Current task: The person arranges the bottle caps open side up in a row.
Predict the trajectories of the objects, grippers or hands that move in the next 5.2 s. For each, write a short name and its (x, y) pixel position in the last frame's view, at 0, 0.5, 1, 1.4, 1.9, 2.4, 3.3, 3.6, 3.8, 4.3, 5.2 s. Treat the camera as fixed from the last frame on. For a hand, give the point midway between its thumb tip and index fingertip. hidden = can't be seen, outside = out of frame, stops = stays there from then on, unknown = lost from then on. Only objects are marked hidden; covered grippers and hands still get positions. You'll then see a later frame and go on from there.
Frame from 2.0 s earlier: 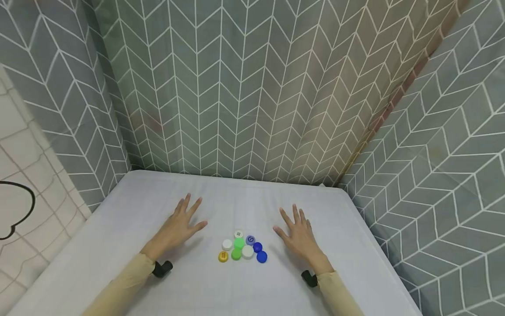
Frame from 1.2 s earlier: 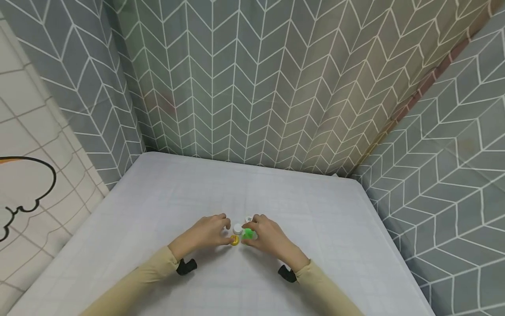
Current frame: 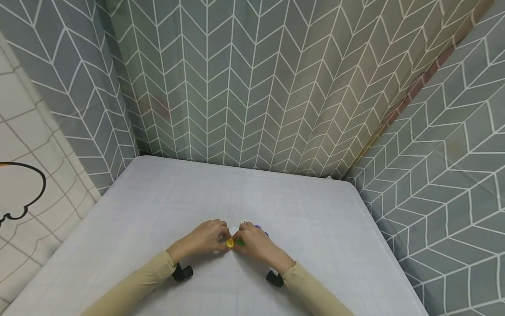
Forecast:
gold bottle cap: (230, 243) (233, 236) (232, 235) (233, 234) (229, 237) (230, 232) (220, 254) (217, 268) (216, 274) (217, 269) (216, 267)
left hand: (227, 249) (229, 242) (229, 239) (225, 237) (224, 238) (228, 236) (217, 260) (212, 273) (212, 279) (214, 274) (212, 272)
right hand: (230, 248) (232, 240) (231, 239) (231, 239) (227, 241) (228, 236) (219, 260) (216, 273) (215, 279) (217, 274) (216, 272)

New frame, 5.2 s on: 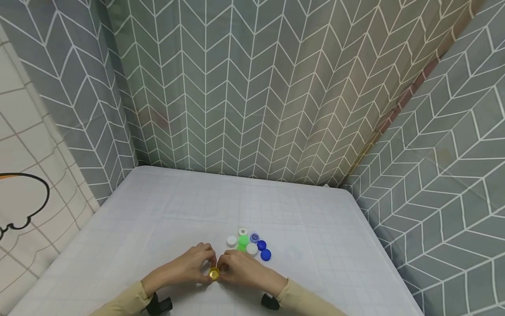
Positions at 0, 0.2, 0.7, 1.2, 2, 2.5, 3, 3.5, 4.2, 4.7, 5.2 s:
plain white bottle cap: (231, 241) (231, 241) (231, 241) (231, 241) (231, 241) (232, 241) (232, 241) (234, 234) (239, 229) (239, 233) (236, 234)
left hand: (210, 279) (212, 280) (219, 269) (227, 257) (230, 244) (228, 245) (229, 247) (231, 240) (233, 234) stops
right hand: (214, 279) (214, 278) (216, 277) (225, 263) (236, 245) (233, 247) (232, 246) (233, 239) (237, 233) stops

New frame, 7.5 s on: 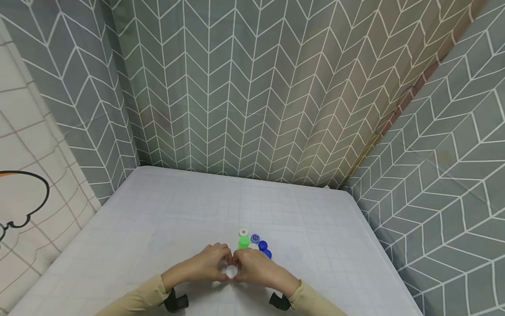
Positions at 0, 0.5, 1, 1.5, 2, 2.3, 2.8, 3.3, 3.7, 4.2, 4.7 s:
left hand: (228, 277) (226, 279) (228, 280) (228, 280) (232, 268) (236, 255) (242, 240) (243, 229) (244, 232) (241, 236) (242, 236)
right hand: (230, 278) (229, 280) (230, 281) (229, 280) (231, 272) (235, 262) (241, 238) (247, 228) (246, 232) (244, 235) (242, 235)

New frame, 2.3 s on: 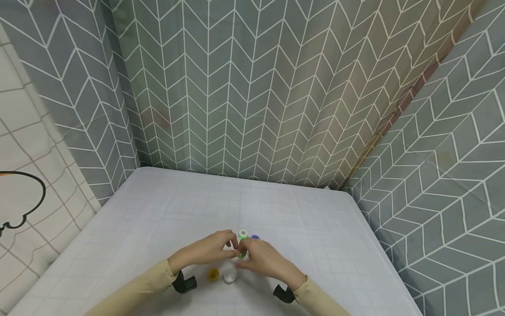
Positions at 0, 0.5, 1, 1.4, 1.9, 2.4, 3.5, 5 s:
left hand: (236, 256) (242, 241) (242, 230) (244, 233) (241, 237) stops
right hand: (235, 263) (241, 239) (247, 229) (246, 233) (244, 235) (242, 236) stops

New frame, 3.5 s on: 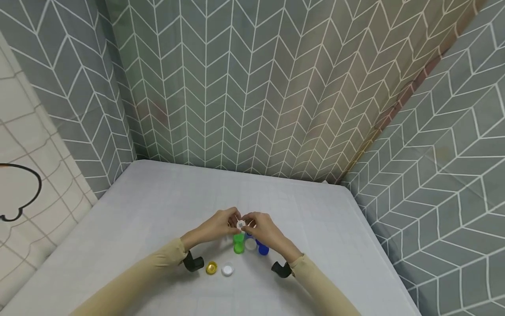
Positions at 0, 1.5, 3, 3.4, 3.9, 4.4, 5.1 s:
white bottle cap with printed mark: (241, 225) (239, 227) (241, 251) (242, 265) (242, 268) stops
left hand: (239, 229) (237, 232) (237, 258) (238, 271) (237, 274) stops
right hand: (239, 226) (237, 228) (240, 257) (241, 270) (241, 274) (239, 275) (237, 274)

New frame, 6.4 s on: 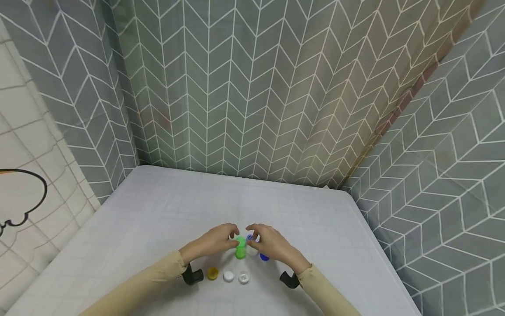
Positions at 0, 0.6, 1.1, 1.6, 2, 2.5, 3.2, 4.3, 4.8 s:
light green bottle cap: (241, 242) (241, 242) (240, 243) (239, 242) (240, 241) (243, 236) (243, 232) stops

